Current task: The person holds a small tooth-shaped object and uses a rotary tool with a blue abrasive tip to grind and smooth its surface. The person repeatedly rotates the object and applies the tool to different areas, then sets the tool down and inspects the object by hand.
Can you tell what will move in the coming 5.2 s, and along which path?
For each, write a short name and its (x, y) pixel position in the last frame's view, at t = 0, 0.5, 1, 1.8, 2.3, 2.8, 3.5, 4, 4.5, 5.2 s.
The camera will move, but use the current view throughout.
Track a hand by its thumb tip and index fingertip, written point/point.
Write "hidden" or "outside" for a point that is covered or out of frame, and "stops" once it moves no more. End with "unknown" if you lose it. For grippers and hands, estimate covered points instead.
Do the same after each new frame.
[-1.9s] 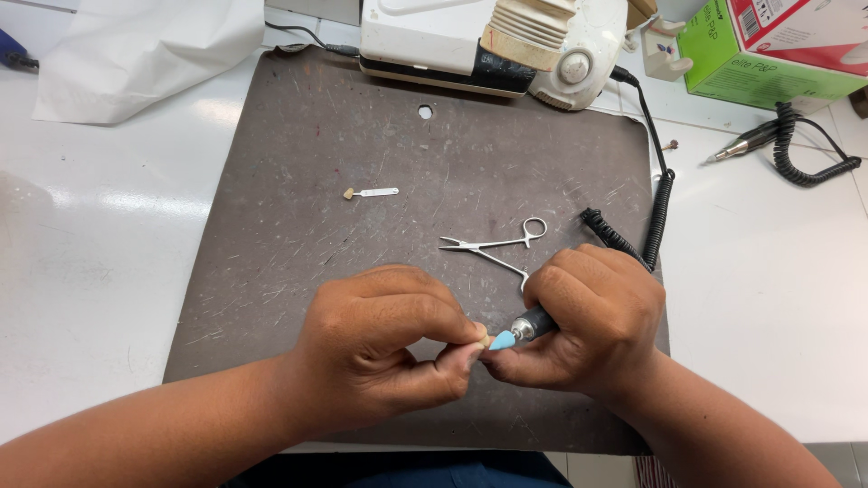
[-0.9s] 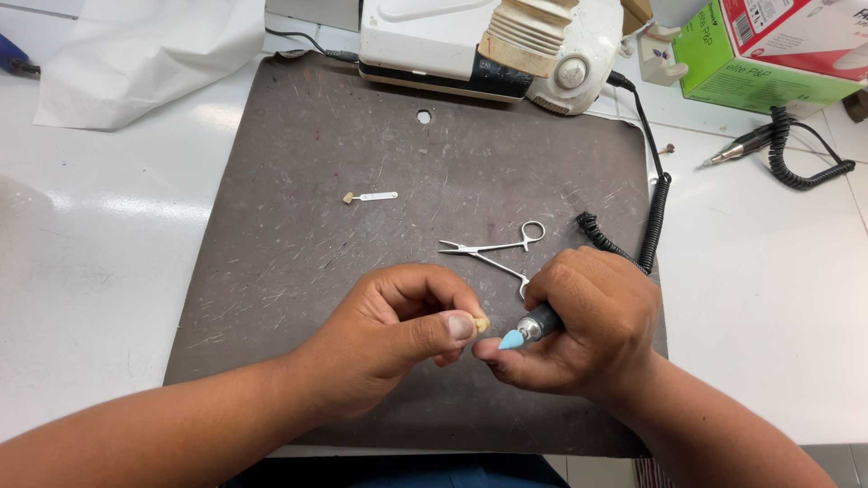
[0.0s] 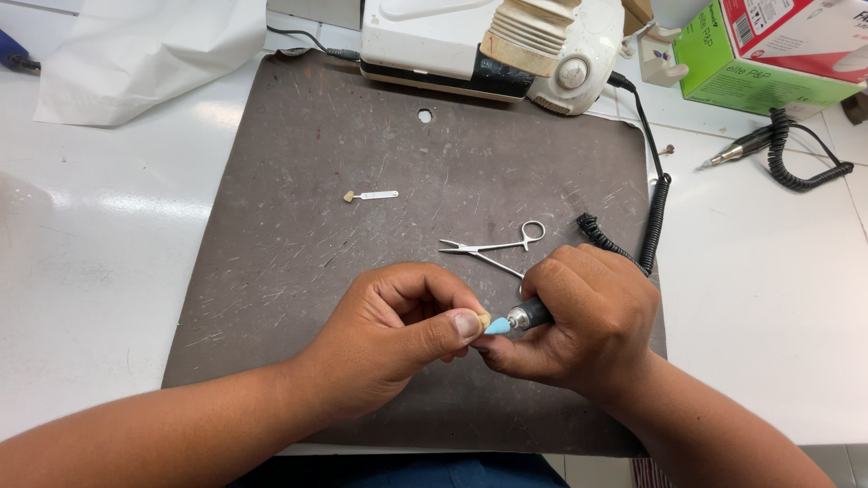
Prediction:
black rotary tool with blue tip: (534, 313) (532, 313) (535, 311) (549, 344) (552, 339) (565, 345) (545, 311) stops
left hand: (468, 322)/(476, 324) (467, 323)/(474, 321) (466, 321)/(473, 325) (467, 303)/(472, 315) (477, 319)/(480, 328) (481, 333)/(488, 326) (480, 338)/(485, 337) stops
right hand: (463, 326)/(543, 308) (463, 329)/(544, 311) (465, 328)/(543, 312) (477, 321)/(492, 291) (487, 330)/(496, 308) (492, 331)/(505, 313) (484, 353)/(545, 306) (482, 346)/(548, 306) stops

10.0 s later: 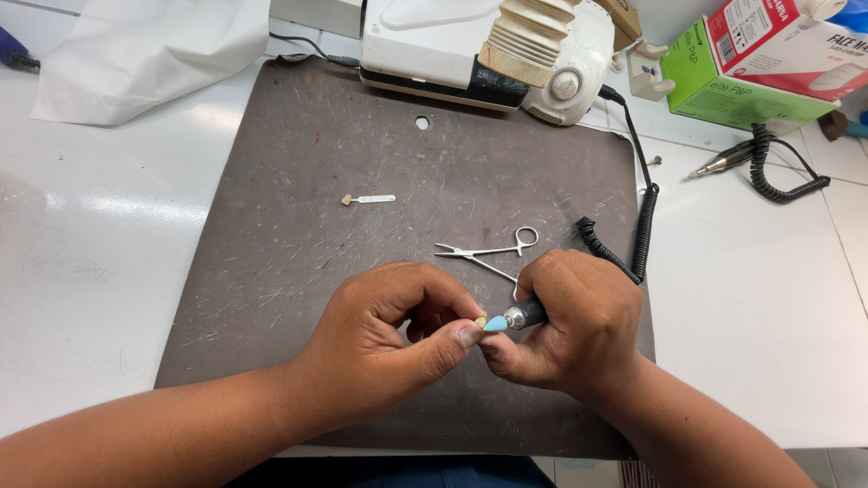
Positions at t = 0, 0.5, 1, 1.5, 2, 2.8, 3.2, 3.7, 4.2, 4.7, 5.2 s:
black rotary tool with blue tip: (533, 312) (533, 309) (531, 311) (542, 315) (543, 354) (539, 314) (532, 314) (532, 313) (529, 308) stops
left hand: (473, 337)/(472, 329) (474, 336)/(473, 328) (473, 334)/(475, 330) (464, 317)/(469, 313) (469, 323)/(478, 323) (472, 344)/(478, 342) (474, 343)/(475, 338) (472, 339)/(470, 337) (472, 335)/(470, 333) (469, 328)/(470, 327) (468, 324)/(469, 323)
right hand: (473, 338)/(538, 308) (472, 338)/(535, 309) (472, 336)/(535, 307) (471, 327)/(522, 293) (476, 326)/(483, 302) (472, 335)/(531, 305) (471, 336)/(531, 309) (470, 328)/(533, 305) (469, 323)/(531, 303) (465, 320)/(531, 299) (466, 315)/(532, 301)

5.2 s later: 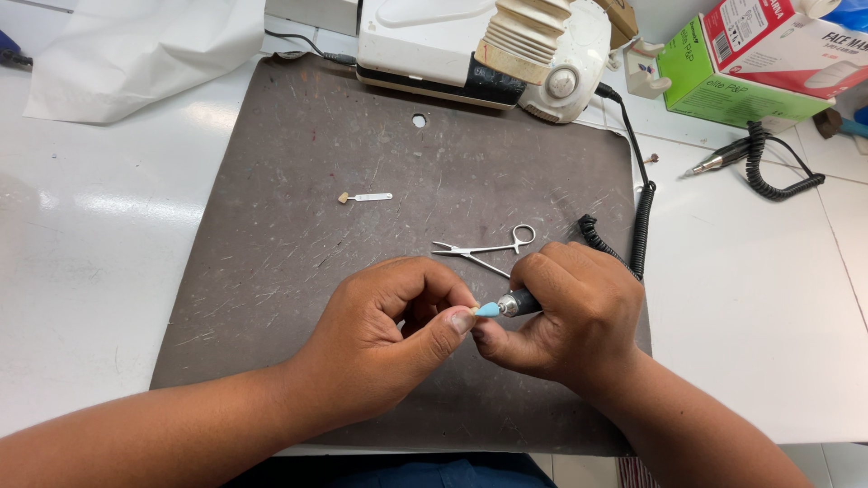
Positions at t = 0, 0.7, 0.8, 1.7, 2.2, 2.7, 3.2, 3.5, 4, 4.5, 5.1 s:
small beige tooth crown: (473, 312) (478, 324) (478, 326) (481, 337) (478, 334) (485, 335) (477, 333) (479, 336) (476, 336) (476, 332) (479, 329)
black rotary tool with blue tip: (525, 301) (542, 357) (544, 361) (549, 357) (541, 358) stops
left hand: (466, 322)/(467, 321) (466, 322)/(477, 329) (465, 323)/(476, 329) (470, 338)/(479, 344) (468, 336)/(475, 338) (473, 349)/(474, 341) (467, 343)/(473, 338) (468, 342)/(472, 341) (468, 343)/(471, 341) (470, 339)/(473, 341) (470, 350)/(469, 333)
right hand: (464, 314)/(529, 299) (474, 333)/(484, 303) (475, 332)/(480, 311) (471, 346)/(501, 317) (470, 347)/(481, 315) (472, 341)/(497, 323) (471, 344)/(491, 330) (474, 347)/(493, 330) (471, 343)/(485, 325) (472, 343)/(483, 324) (467, 336)/(491, 322)

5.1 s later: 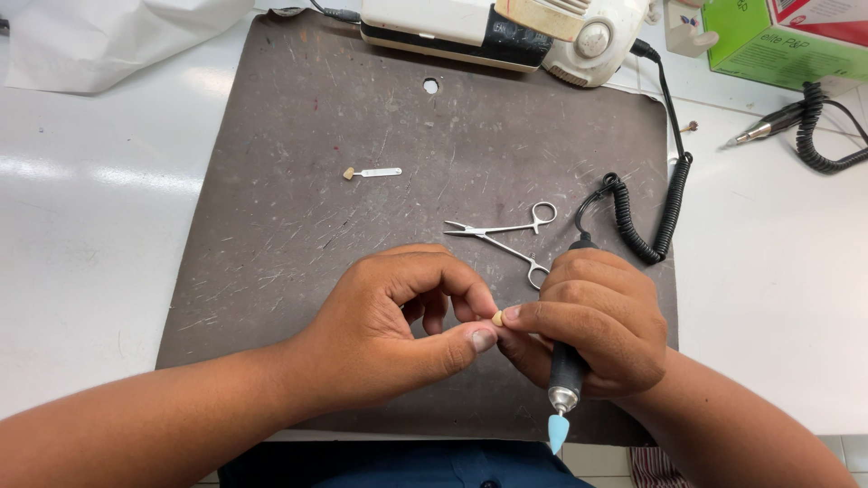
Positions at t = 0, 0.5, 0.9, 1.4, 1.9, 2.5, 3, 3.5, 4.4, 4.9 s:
small beige tooth crown: (498, 319) (488, 290) (490, 301) (495, 326) (494, 329) (491, 331) (491, 315) (484, 326) stops
black rotary tool with blue tip: (568, 361) (551, 330) (552, 325) (561, 350) (562, 349) (559, 358) (557, 349) (543, 301) (535, 304) (535, 306)
left hand: (487, 342)/(487, 322) (486, 309)/(488, 299) (485, 322)/(481, 303) (488, 344)/(490, 324) (487, 349)/(485, 332) (484, 354)/(478, 333) (485, 332)/(489, 319) (478, 346)/(468, 326) stops
right hand: (484, 326)/(512, 312) (491, 295)/(501, 287) (487, 305)/(505, 291) (485, 333)/(500, 312) (487, 329)/(509, 315) (485, 338)/(501, 321) (486, 321)/(507, 308) (489, 344)/(548, 299) (480, 343)/(543, 299) (479, 345)/(544, 300)

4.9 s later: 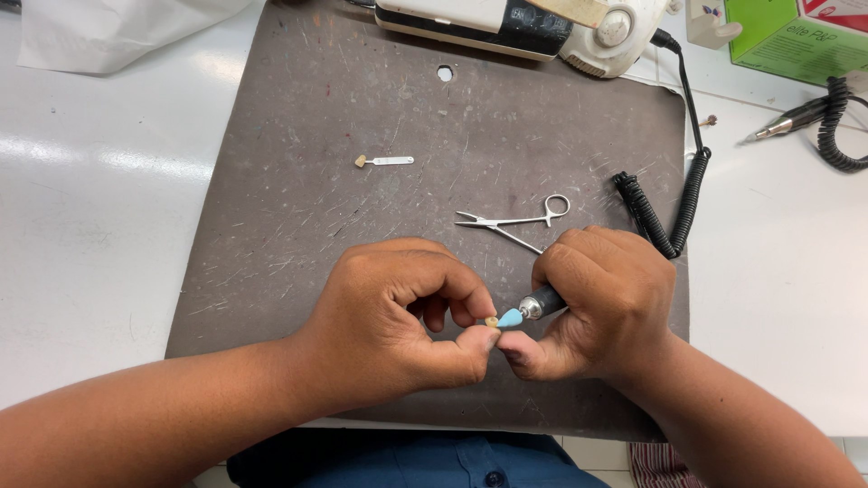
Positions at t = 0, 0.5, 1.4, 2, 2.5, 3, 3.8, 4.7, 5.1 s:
small beige tooth crown: (491, 321) (499, 322) (505, 319) (505, 319) (505, 315) (498, 314) (498, 301) (504, 336) (507, 339)
black rotary tool with blue tip: (548, 300) (556, 293) (556, 298) (556, 297) (560, 292) (572, 311) (570, 346) (552, 311) (551, 311)
left hand: (487, 342)/(479, 325) (490, 341)/(489, 320) (494, 336)/(503, 320) (492, 336)/(500, 320) (494, 333)/(498, 313) (486, 319)/(496, 321) (488, 314)/(495, 303) (492, 359)/(493, 331) (496, 358)/(496, 333)
right hand: (490, 337)/(556, 293) (496, 338)/(561, 291) (504, 337)/(560, 299) (499, 338)/(562, 297) (501, 333)/(565, 293) (494, 319)/(542, 285) (497, 305)/(510, 288) (501, 366)/(547, 308) (503, 368)/(548, 310)

